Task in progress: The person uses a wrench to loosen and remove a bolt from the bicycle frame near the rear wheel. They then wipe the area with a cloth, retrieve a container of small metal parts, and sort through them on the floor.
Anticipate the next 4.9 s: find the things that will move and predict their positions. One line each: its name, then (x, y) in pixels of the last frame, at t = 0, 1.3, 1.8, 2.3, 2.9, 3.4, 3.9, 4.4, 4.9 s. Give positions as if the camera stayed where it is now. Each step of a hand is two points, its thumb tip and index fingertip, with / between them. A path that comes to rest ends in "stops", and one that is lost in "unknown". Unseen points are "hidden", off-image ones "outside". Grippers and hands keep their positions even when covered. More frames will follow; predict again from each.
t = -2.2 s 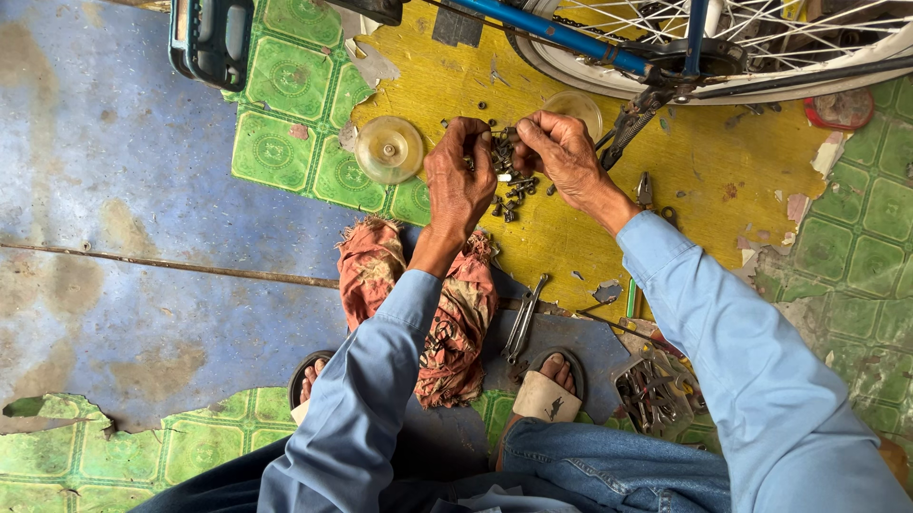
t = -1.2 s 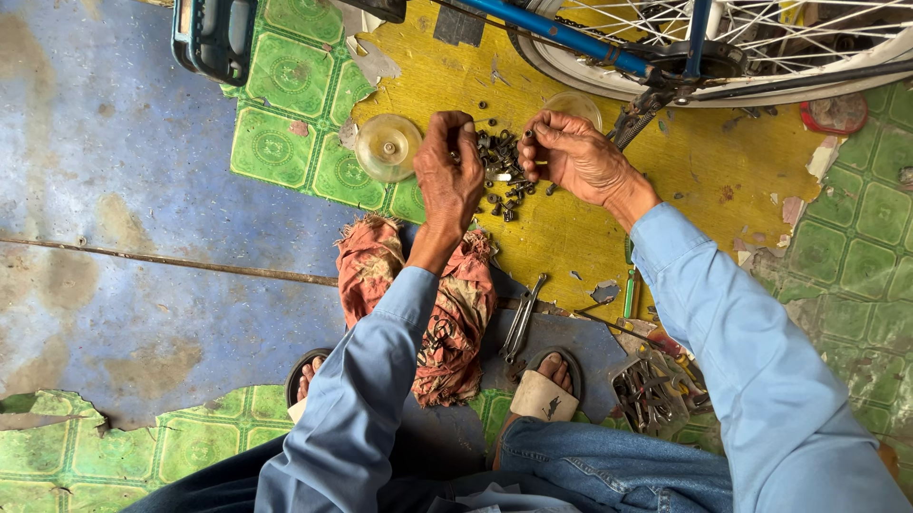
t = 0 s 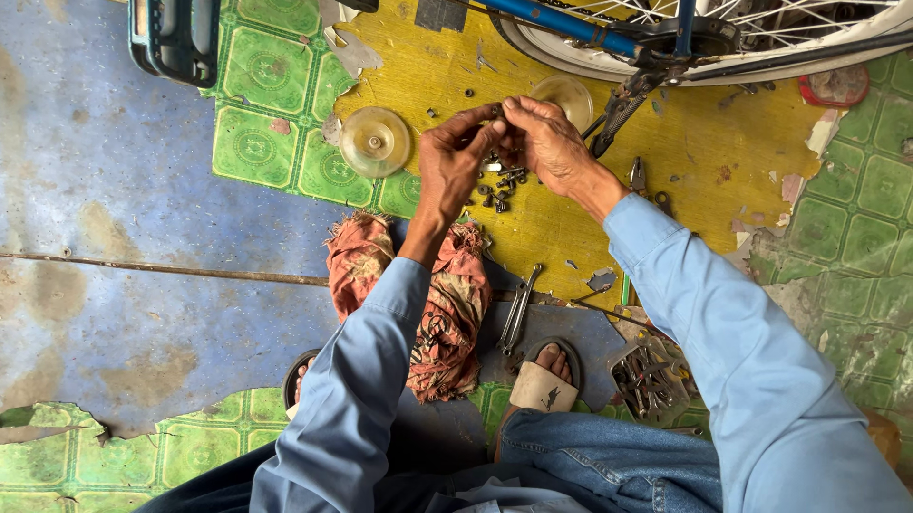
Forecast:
pile of small nuts and bolts: (498, 174) (498, 174) (498, 174) (498, 174) (498, 174) (498, 174) (498, 174) (476, 136) (471, 132)
small metal bolt: (499, 118) (470, 107) (512, 131) (510, 134) (496, 132) (438, 175) hidden hidden hidden
left hand: (504, 116)/(504, 97) (470, 104)/(474, 93) (510, 136)/(510, 122) (515, 136)/(512, 122) (492, 129)/(494, 120) (444, 165)/(426, 164) (451, 167)/(439, 158) (458, 190)/(443, 153) (454, 190)/(438, 158)
right hand: (491, 93)/(484, 108) (510, 109)/(535, 138) (518, 128)/(516, 120) (509, 137)/(518, 125) (514, 121)/(517, 118) (532, 177)/(521, 153) (521, 188)/(495, 140) (509, 210)/(474, 146) (505, 185)/(473, 124)

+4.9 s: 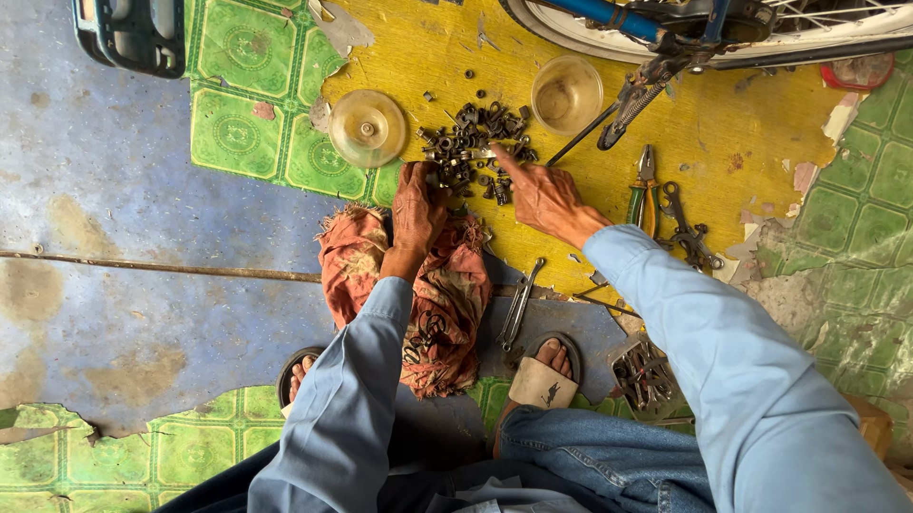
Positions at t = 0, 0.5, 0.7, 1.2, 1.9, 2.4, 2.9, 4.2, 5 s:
clear round plastic container: (566, 95) (566, 95) (566, 95) (566, 95) (566, 95) (566, 95) (566, 95) (549, 87) (401, 176)
pile of small nuts and bolts: (476, 147) (466, 145) (463, 141) (458, 141) (453, 143) (460, 148) (461, 155) (478, 153) (478, 153)
left hand: (452, 183)/(435, 148) (455, 191)/(472, 155) (459, 197)/(465, 144) (465, 188)/(462, 140) (469, 185)/(433, 134) (471, 180)/(433, 138) (468, 188)/(436, 123) (447, 201)/(418, 174) (380, 160)/(369, 156)
right hand: (506, 178)/(473, 114) (499, 165)/(460, 97) (492, 167)/(445, 112) (505, 144)/(460, 88) (483, 131)/(457, 93) (482, 123)/(447, 49) (480, 145)/(456, 108) (529, 117)/(521, 90) (465, 194)/(470, 187)

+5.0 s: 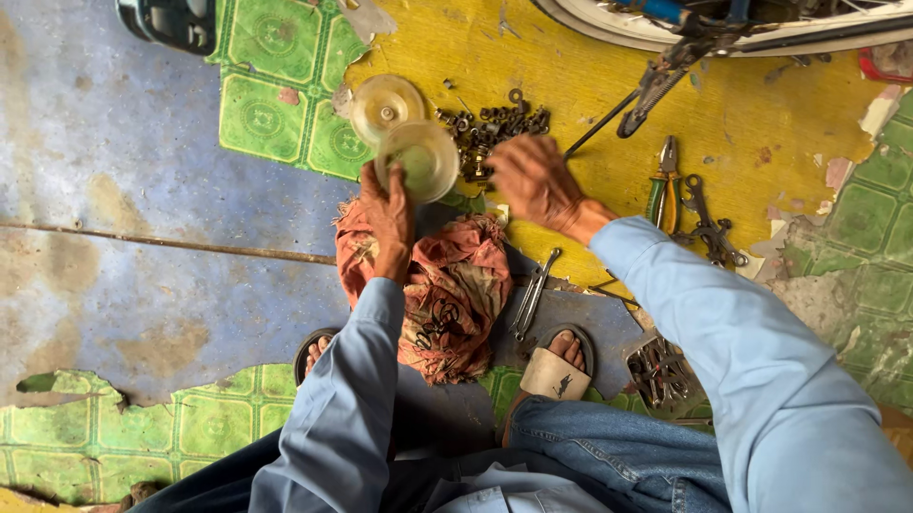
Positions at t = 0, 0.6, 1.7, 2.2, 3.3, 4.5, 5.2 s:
clear round plastic container: (418, 161) (420, 187) (413, 181) (416, 178) (413, 176) (422, 179) (425, 179)
left hand: (398, 145)/(387, 141) (391, 163)/(389, 154) (391, 158)/(389, 153) (396, 159)/(390, 155) (400, 157)/(394, 156) (379, 153)/(396, 176) (394, 153)/(397, 164)
right hand: (481, 180)/(485, 174) (462, 173)/(458, 155) (408, 152)/(422, 127) (526, 129)/(520, 114) (470, 102)/(464, 100) (443, 116)/(444, 105) (445, 116)/(454, 105)

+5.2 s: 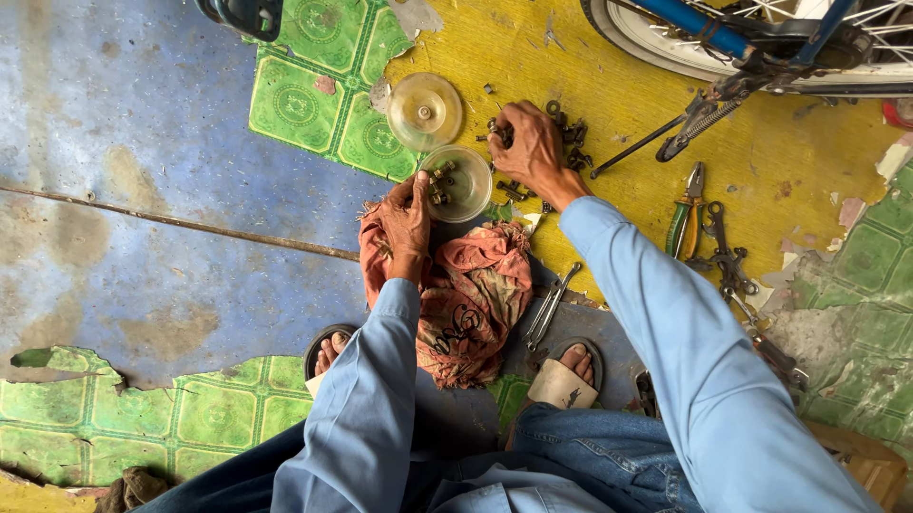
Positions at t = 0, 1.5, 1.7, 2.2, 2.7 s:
pile of small nuts and bolts: (542, 150) (525, 155) (522, 155) (537, 157) (537, 157)
left hand: (426, 155)/(424, 165) (428, 173)/(422, 160) (429, 174)/(423, 160) (464, 170)/(455, 150) (459, 162)/(447, 144)
right hand: (480, 122)/(491, 112) (517, 159)/(527, 111) (515, 162)/(529, 113) (552, 208)/(551, 193) (714, 214)/(716, 210)

